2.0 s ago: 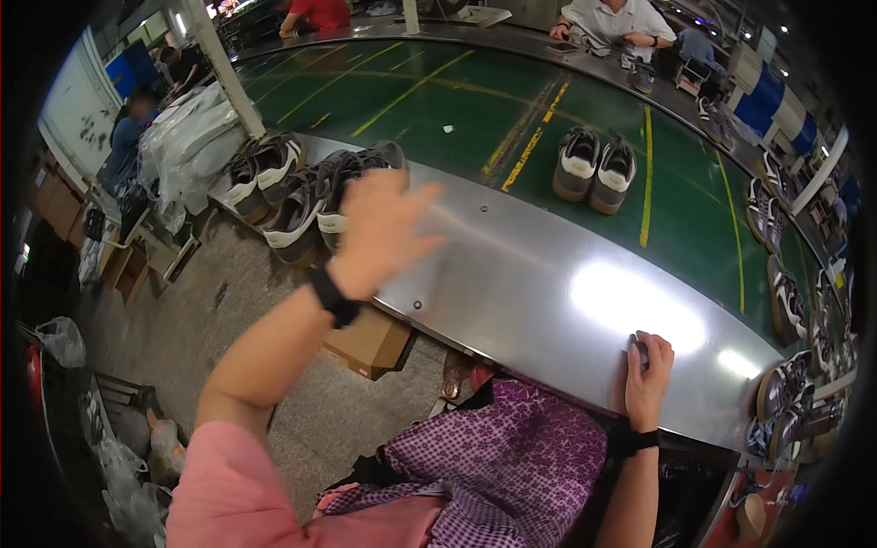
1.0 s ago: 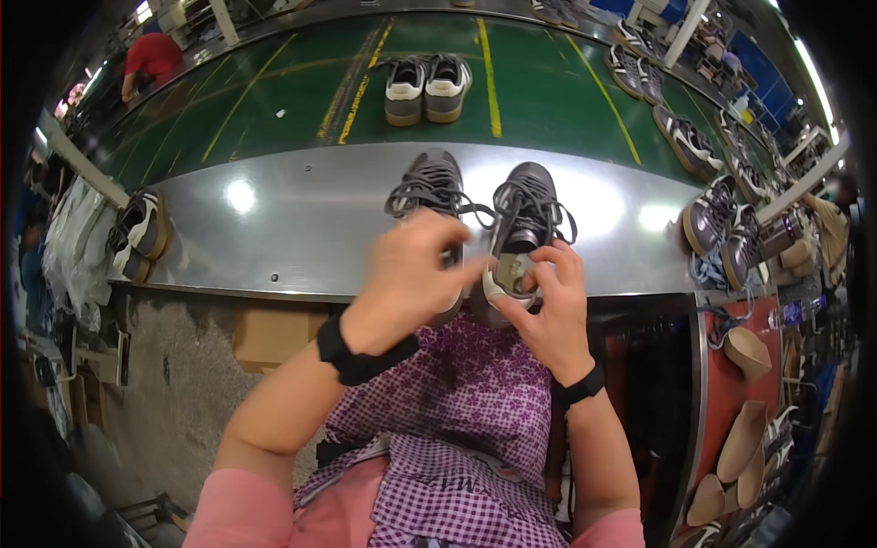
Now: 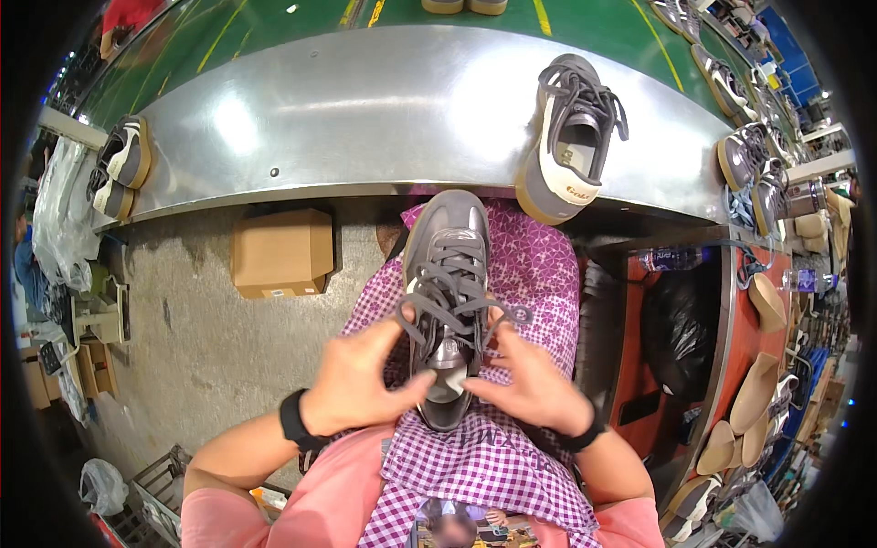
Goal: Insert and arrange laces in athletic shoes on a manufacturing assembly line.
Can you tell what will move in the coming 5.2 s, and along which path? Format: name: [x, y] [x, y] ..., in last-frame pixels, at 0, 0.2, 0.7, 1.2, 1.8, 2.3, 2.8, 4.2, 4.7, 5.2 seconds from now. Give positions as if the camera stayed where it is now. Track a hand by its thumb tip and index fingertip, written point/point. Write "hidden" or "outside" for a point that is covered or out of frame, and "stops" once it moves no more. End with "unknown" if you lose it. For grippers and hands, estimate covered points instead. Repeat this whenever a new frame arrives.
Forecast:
left hand: [413, 380]/[411, 312] [435, 318]/[415, 250] [442, 318]/[425, 307] [419, 334]/[405, 319] [392, 360]/[382, 347] [386, 382]/[373, 364] [377, 449]/[374, 433] [414, 359]/[402, 335] [439, 373]/[448, 306] [467, 547]/[490, 521]
right hand: [470, 381]/[486, 321] [494, 327]/[509, 276] [476, 319]/[490, 306] [454, 368]/[479, 332] [517, 317]/[535, 298] [486, 403]/[501, 379] [546, 415]/[542, 400] [480, 412]/[468, 386] [664, 486]/[660, 478] [465, 373]/[432, 385]

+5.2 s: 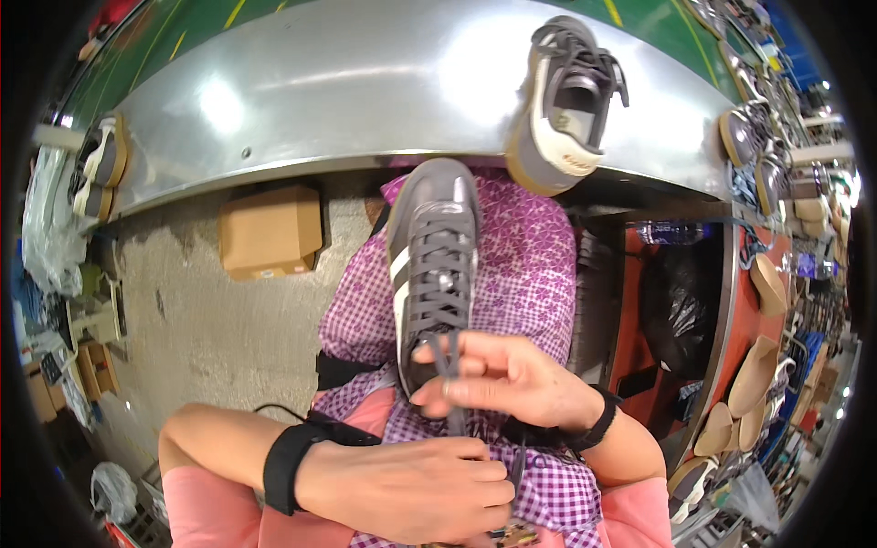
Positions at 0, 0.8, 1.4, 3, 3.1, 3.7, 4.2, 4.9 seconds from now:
grey sneaker with white stripes (left foot): [434, 277] [423, 255] [376, 194] [351, 103] stops
grey sneaker with white stripes (right foot): [563, 107] [563, 107] [563, 107] [439, 285] stops
left hand: [463, 539]/[485, 513] [361, 327]/[358, 323] [341, 218]/[313, 161] [400, 283]/[388, 276] [407, 283]/[393, 273] [416, 296]/[398, 290] [417, 322]/[403, 302] [401, 379]/[390, 357]
right hand: [453, 362]/[419, 374] [424, 330]/[439, 296] [451, 225]/[513, 146] [475, 292]/[484, 287] [471, 282]/[482, 274] [454, 292]/[473, 286] [463, 320]/[473, 312] [478, 363]/[482, 348]

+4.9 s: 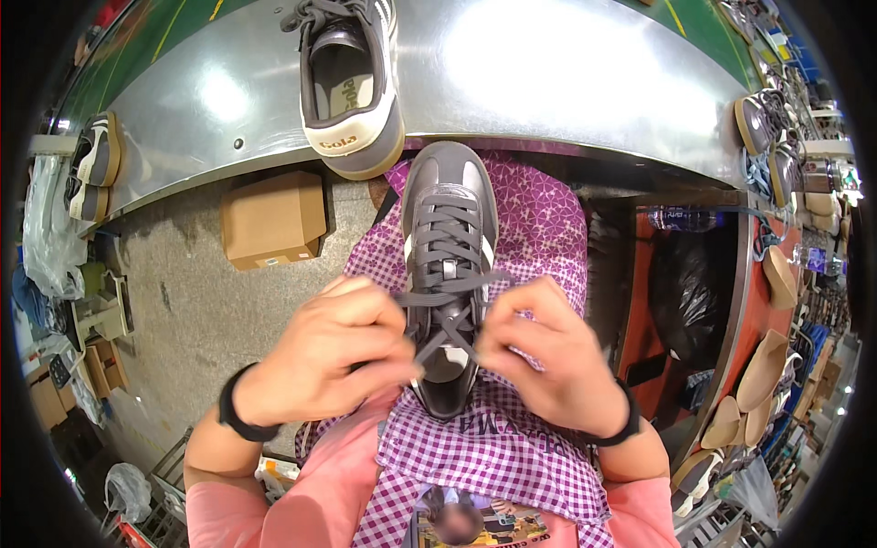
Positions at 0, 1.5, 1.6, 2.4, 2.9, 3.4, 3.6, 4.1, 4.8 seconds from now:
grey sneaker with white stripes (left foot): [349, 82] [349, 82] [349, 82] [349, 82] [349, 82] [349, 82] [349, 82] [349, 82] outside
grey sneaker with white stripes (right foot): [448, 274] [448, 277] [435, 282] [446, 276] [456, 275] [443, 274] [440, 274] [485, 250] outside
left hand: [407, 379]/[395, 356] [301, 377]/[297, 379] [336, 380]/[325, 365] [411, 326]/[399, 278] [493, 540]/[516, 506] [449, 322]/[459, 292] [442, 356]/[441, 347] [384, 168]/[433, 73] outside
right hand: [490, 361]/[494, 346] [503, 348]/[511, 301] [468, 369]/[469, 337] [656, 458]/[663, 450] [500, 361]/[469, 364] [512, 328]/[517, 322] [496, 340]/[506, 295] [509, 328]/[569, 256] [559, 73]/[583, 54]

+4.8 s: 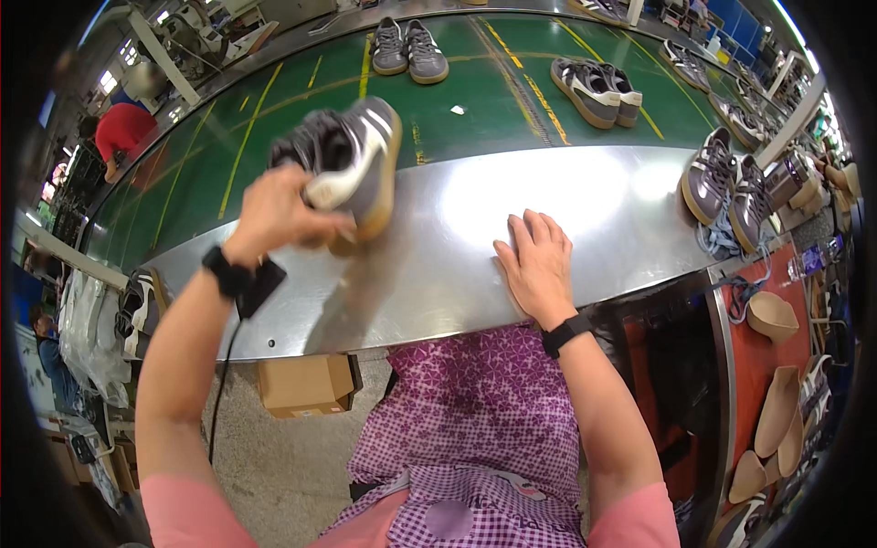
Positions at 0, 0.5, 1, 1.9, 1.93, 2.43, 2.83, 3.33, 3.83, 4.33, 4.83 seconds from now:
grey sneaker with white stripes (right foot): [356, 167] [344, 127] [344, 127] [344, 127] [344, 127] [344, 127] hidden hidden hidden hidden hidden
grey sneaker with white stripes (left foot): [133, 334] [133, 334] [121, 326] [367, 275] [370, 272] [410, 426] [403, 444] [403, 441] [404, 439] [400, 440] [398, 444]
grey sneaker with white stripes (right foot): [145, 300] [145, 300] [144, 304] [428, 253] [431, 255] [442, 269] stops
left hand: [340, 225]/[314, 194] [233, 303]/[218, 279] [164, 334]/[146, 329] [361, 274]/[328, 244] [354, 275]/[325, 249] [407, 473]/[380, 419] [395, 478]/[365, 420] [394, 433]/[385, 422] [406, 450]/[388, 446] [389, 469]/[372, 458] [372, 476]/[352, 457]
right hand: [497, 247]/[514, 219] [531, 239]/[537, 213] [525, 235]/[532, 210] [449, 331]/[465, 281] [447, 330]/[464, 282] [443, 471]/[442, 416] [444, 469]/[458, 409] [444, 433]/[456, 419] [432, 439]/[453, 435] [452, 439]/[468, 435] [467, 462]/[473, 436]

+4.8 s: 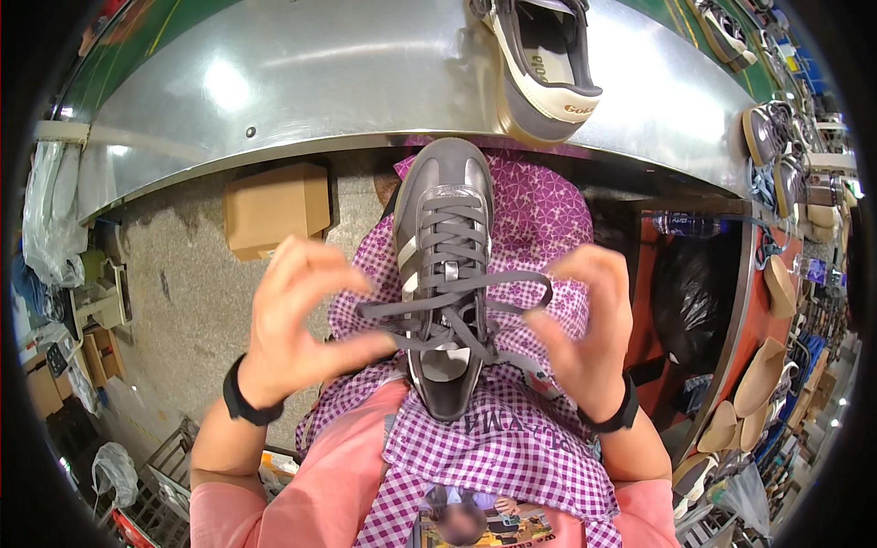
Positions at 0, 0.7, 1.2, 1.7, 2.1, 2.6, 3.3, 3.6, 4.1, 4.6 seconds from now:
left hand: [387, 327]/[362, 294] [399, 366]/[376, 369] [450, 358]/[457, 329] [427, 377]/[418, 336] [320, 347]/[318, 328] [415, 332]/[425, 314] [369, 322]/[386, 287] [366, 298]/[377, 268] [509, 511]/[506, 485] [404, 356]/[403, 341]
right hand: [525, 317]/[540, 282] [493, 387]/[492, 390] [519, 342]/[516, 332] [500, 322]/[514, 290] [499, 354]/[503, 313] [471, 373]/[492, 347] [445, 346]/[471, 331] [459, 339]/[461, 326] [573, 300]/[550, 298] [503, 383]/[514, 371]

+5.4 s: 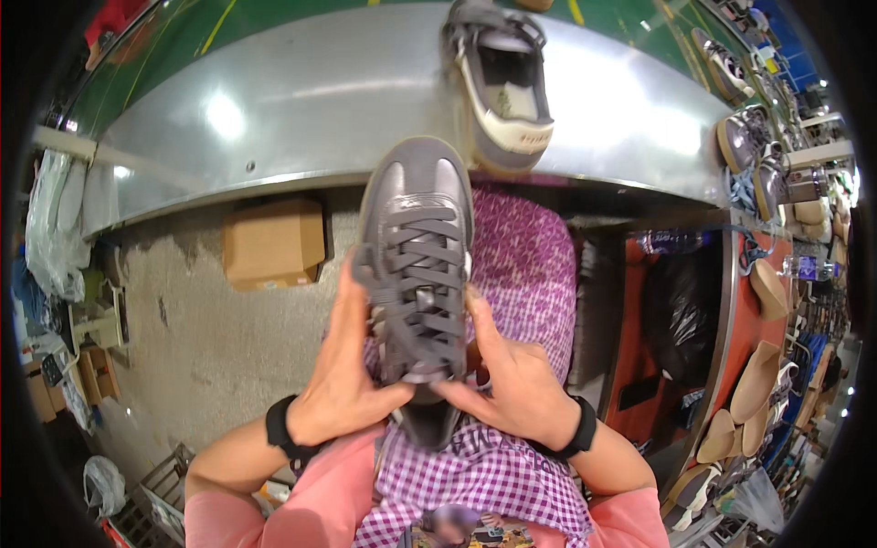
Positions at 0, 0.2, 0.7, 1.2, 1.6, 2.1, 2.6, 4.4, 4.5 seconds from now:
grey sneaker with white stripes (left foot): [417, 285] [364, 181] [354, 101] stops
grey sneaker with white stripes (right foot): [502, 85] [502, 85] [453, 230] [441, 299] stops
left hand: [404, 377]/[358, 259] [338, 207]/[293, 119] [429, 305]/[408, 233] [394, 371]/[392, 350] [415, 365]/[426, 349] [417, 302]/[418, 290] [421, 320]/[416, 300] [403, 360]/[383, 335] [404, 360]/[382, 333]
right hand: [453, 376]/[473, 284] [590, 137]/[578, 117] [476, 296]/[507, 206] [461, 364]/[486, 282] [459, 400]/[464, 367] [463, 299]/[460, 281] [461, 326]/[486, 309] [477, 369]/[477, 348] [492, 374]/[489, 359]

